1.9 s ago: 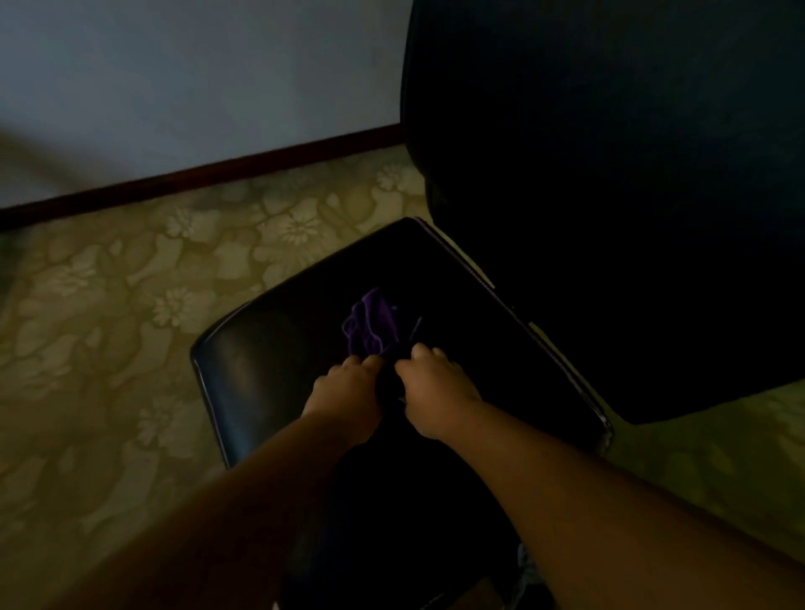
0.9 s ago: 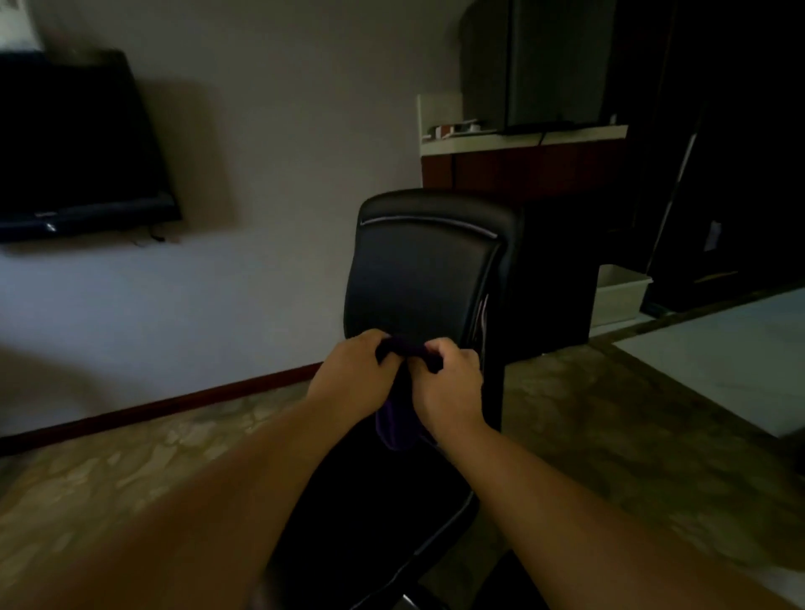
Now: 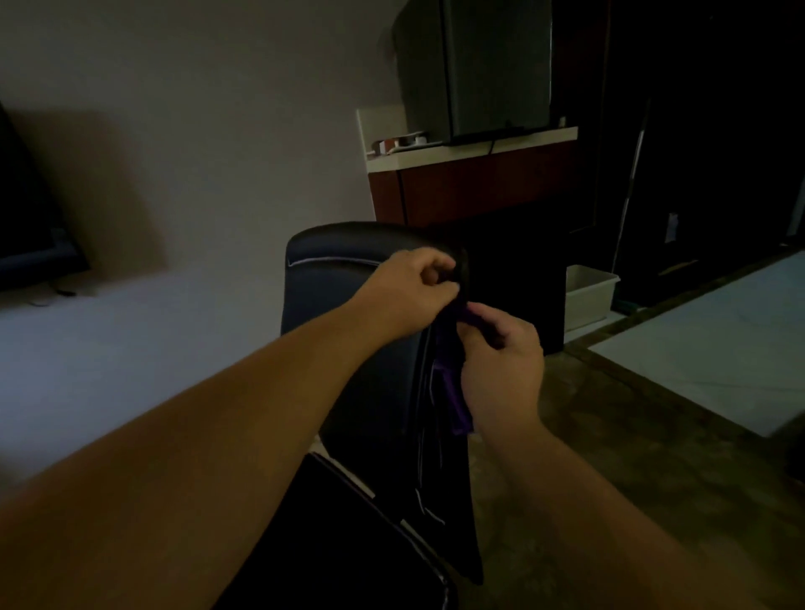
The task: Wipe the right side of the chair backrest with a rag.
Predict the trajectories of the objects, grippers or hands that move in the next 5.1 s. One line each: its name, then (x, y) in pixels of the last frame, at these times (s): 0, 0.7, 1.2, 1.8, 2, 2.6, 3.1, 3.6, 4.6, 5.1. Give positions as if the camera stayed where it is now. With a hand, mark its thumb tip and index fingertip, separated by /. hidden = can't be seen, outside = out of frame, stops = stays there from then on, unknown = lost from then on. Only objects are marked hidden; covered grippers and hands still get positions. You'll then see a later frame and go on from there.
purple rag: (453, 371) (430, 429) (430, 406) (430, 395) (432, 427) (437, 437) (439, 439) (453, 394) (439, 403) (445, 432)
left hand: (455, 284)/(454, 259) (479, 282)/(471, 247) (472, 266)/(467, 242) (473, 267)/(469, 243) (473, 269)/(469, 245) (478, 282)/(470, 237) (487, 304)/(486, 251) (495, 313)/(494, 261) stops
right hand: (468, 321)/(468, 303) (438, 414)/(441, 395) (426, 436)/(423, 410) (425, 417)/(425, 387) (433, 435)/(436, 408) (437, 452)/(423, 429) (419, 461)/(423, 430) (418, 400)/(419, 371) (430, 406)/(442, 380) (429, 440)/(433, 421)

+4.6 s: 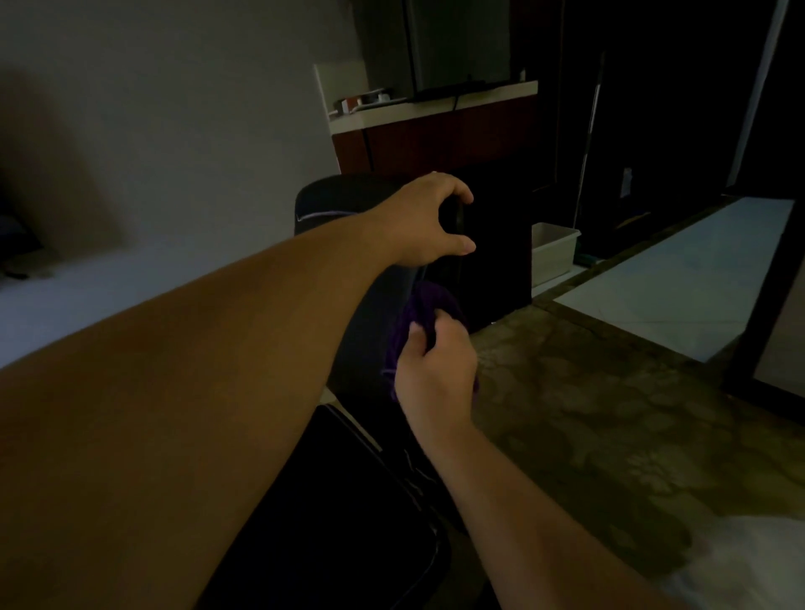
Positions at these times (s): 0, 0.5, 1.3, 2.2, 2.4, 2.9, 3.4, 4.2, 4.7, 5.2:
purple rag: (426, 325) (433, 350) (413, 360) (417, 451) (427, 390) (442, 417) (446, 443) (452, 433) (452, 443) (423, 385)
black leather swivel chair: (366, 384) (368, 382) (377, 391) (388, 393) (383, 390) (388, 384) (380, 383) (383, 384) (388, 386) (379, 390)
left hand: (474, 244)/(473, 195) (471, 240)/(469, 192) (461, 262)/(448, 170) (455, 257)/(442, 169) (453, 256)/(441, 168) (447, 251)/(435, 167) (448, 251)/(432, 168) (443, 250)/(430, 167) (445, 251)/(435, 166) (448, 254)/(439, 168)
right hand: (420, 324)/(428, 303) (420, 356)/(422, 341) (410, 310)/(418, 295) (425, 429)/(432, 417) (417, 386)/(421, 383) (433, 422)/(429, 419) (436, 445)/(433, 436) (435, 440)/(434, 432) (430, 447)/(433, 454) (422, 375)/(423, 387)

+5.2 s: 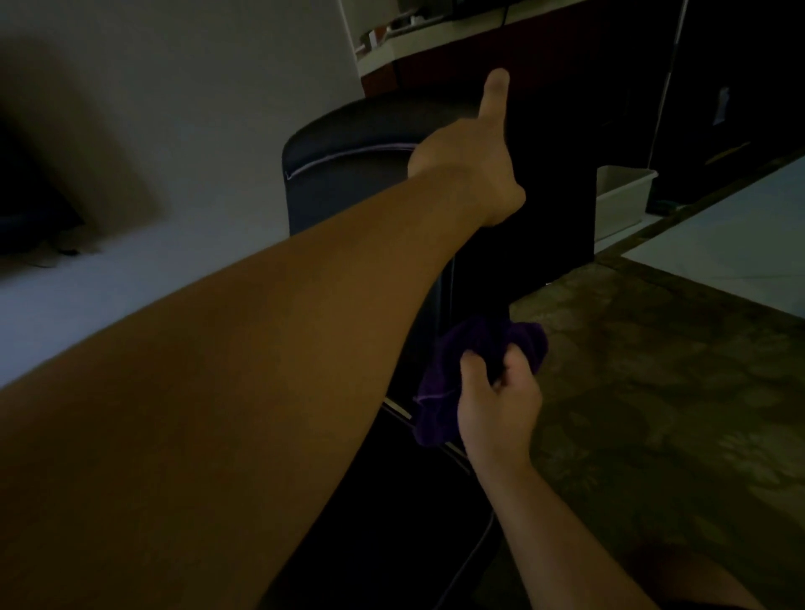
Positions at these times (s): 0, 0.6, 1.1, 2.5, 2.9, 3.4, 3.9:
purple rag: (472, 366) (471, 347) (482, 444) (498, 446) (491, 356) (505, 444) (490, 444)
black leather swivel chair: (415, 371) (415, 382) (431, 386) (428, 384) (392, 477) (427, 387) (422, 381)
left hand: (505, 188)/(492, 55) (513, 192)/(500, 51) (544, 183)/(522, 46) (551, 158)/(539, 52) (546, 156)/(528, 55) (540, 150)/(517, 56) (531, 149)/(506, 56)
right hand: (471, 352)/(472, 369) (458, 327)/(464, 343) (461, 447)/(475, 472) (433, 407)/(442, 403) (410, 321)/(419, 292) (459, 453)/(449, 473) (430, 426)/(433, 428)

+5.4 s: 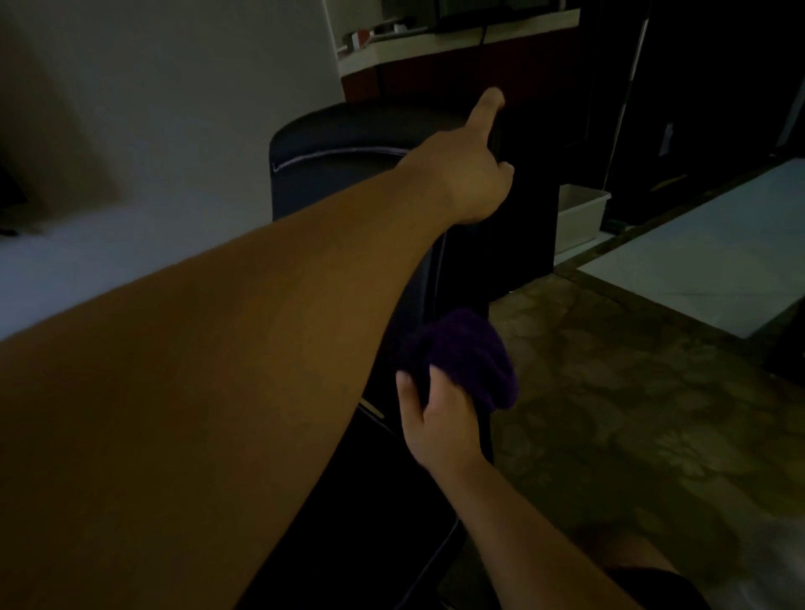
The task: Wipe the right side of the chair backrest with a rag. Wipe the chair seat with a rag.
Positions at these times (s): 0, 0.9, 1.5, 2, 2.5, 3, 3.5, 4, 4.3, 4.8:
purple rag: (463, 357) (469, 412) (452, 464) (438, 453) (409, 446) (403, 441) (413, 456) (359, 420) (379, 436) (359, 424)
black leather swivel chair: (390, 371) (387, 412) (370, 398) (367, 400) (360, 399) (368, 402) (373, 399) (369, 397) (372, 394) (365, 400)
left hand: (510, 161)/(494, 78) (422, 348)/(413, 283) (358, 538)/(351, 495) (361, 547)/(351, 505) (357, 549)/(351, 506) (365, 552)/(355, 506) (349, 567)/(306, 500) (350, 569)/(312, 505) stops
right hand: (401, 373)/(409, 369) (465, 406)/(447, 407) (449, 473)/(445, 478) (440, 470)/(436, 461) (409, 461)/(413, 466) (416, 459)/(407, 456) (413, 475)/(417, 474) (361, 428)/(369, 435) (390, 452)/(394, 460) (358, 430)/(368, 436)

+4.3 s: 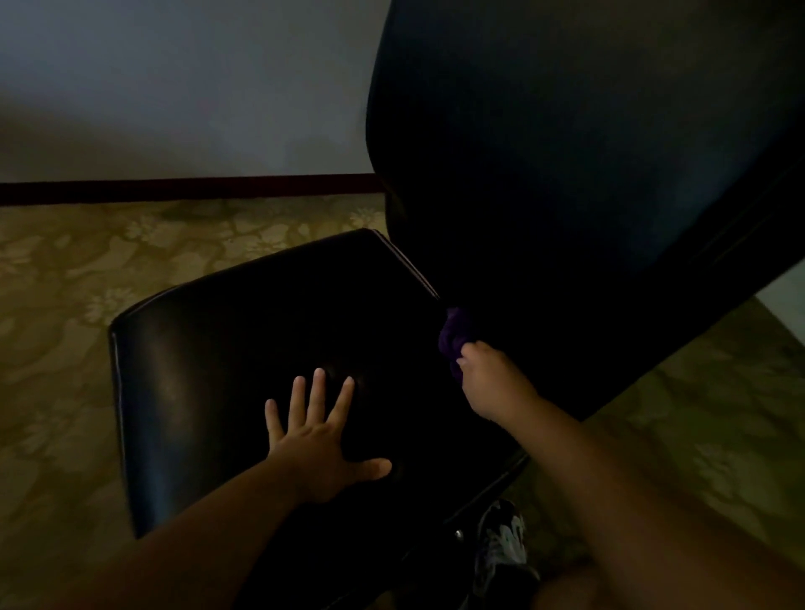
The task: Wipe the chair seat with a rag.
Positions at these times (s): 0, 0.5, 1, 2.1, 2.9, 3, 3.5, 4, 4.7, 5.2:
purple rag: (457, 336) (429, 309) (454, 329) (521, 410) (517, 352) (517, 345) (496, 387) (484, 383) (496, 463) (470, 466)
black leather swivel chair: (472, 283) (460, 286) (472, 288) (467, 300) (426, 270) (432, 271) (405, 277) (404, 295) (383, 281) (384, 287)
left hand: (385, 472)/(350, 378) (379, 471)/(350, 378) (382, 471)/(349, 379) (404, 482)/(421, 433) (434, 452)/(439, 405) (437, 451)/(441, 403) (450, 446)/(456, 397) (372, 592)/(409, 496) (431, 561)/(450, 466) (418, 569)/(440, 474)
right hand: (462, 359)/(467, 371) (427, 316)/(433, 326) (465, 353)/(461, 359) (524, 449)/(532, 426) (525, 379)/(531, 333) (527, 367)/(532, 333) (488, 433)/(488, 415) (496, 426)/(499, 377) (495, 539)/(495, 532) (493, 535)/(489, 477)

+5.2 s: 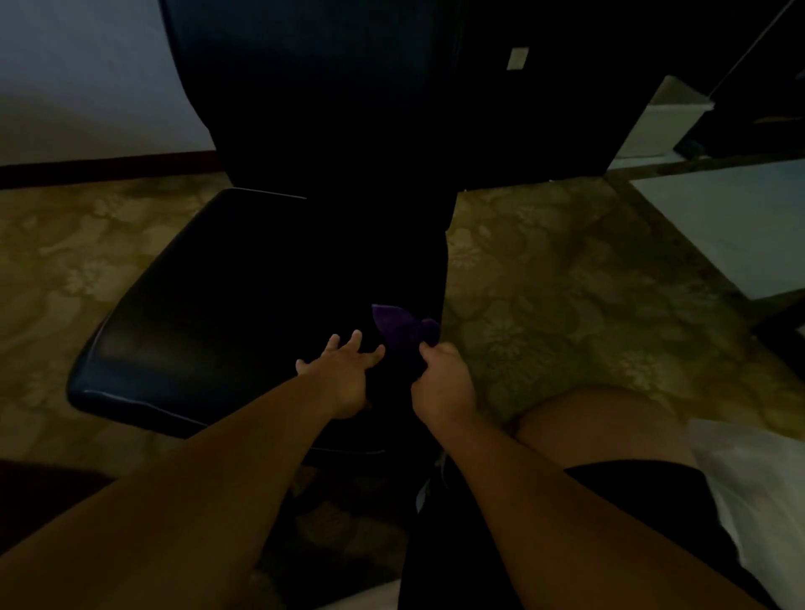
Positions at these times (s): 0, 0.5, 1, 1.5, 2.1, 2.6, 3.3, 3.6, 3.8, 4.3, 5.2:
purple rag: (407, 332) (415, 268) (429, 331) (449, 357) (456, 417) (483, 368) (480, 313) (479, 312) (423, 343) (473, 281) (410, 319)
black leather swivel chair: (327, 195) (327, 191) (295, 199) (300, 198) (304, 195) (277, 206) (254, 211) (239, 216) (233, 220) (232, 223) (201, 258)
left hand: (371, 402)/(385, 340) (379, 400)/(389, 340) (413, 365)/(404, 320) (327, 383)/(322, 331) (323, 383)/(320, 332) (340, 377)/(354, 331) (341, 376)/(342, 330) (296, 386)/(303, 344) (315, 381)/(320, 340) (333, 380)/(333, 338) (368, 362)/(358, 320)
right hand: (426, 376)/(424, 341) (442, 300)/(437, 271) (464, 363)/(453, 335) (460, 401)/(454, 377) (458, 400)/(452, 413) (463, 366)/(473, 367) (471, 337)/(488, 322) (460, 351)/(466, 341) (406, 378)/(416, 360) (465, 309)/(469, 295) (420, 346)/(434, 327)

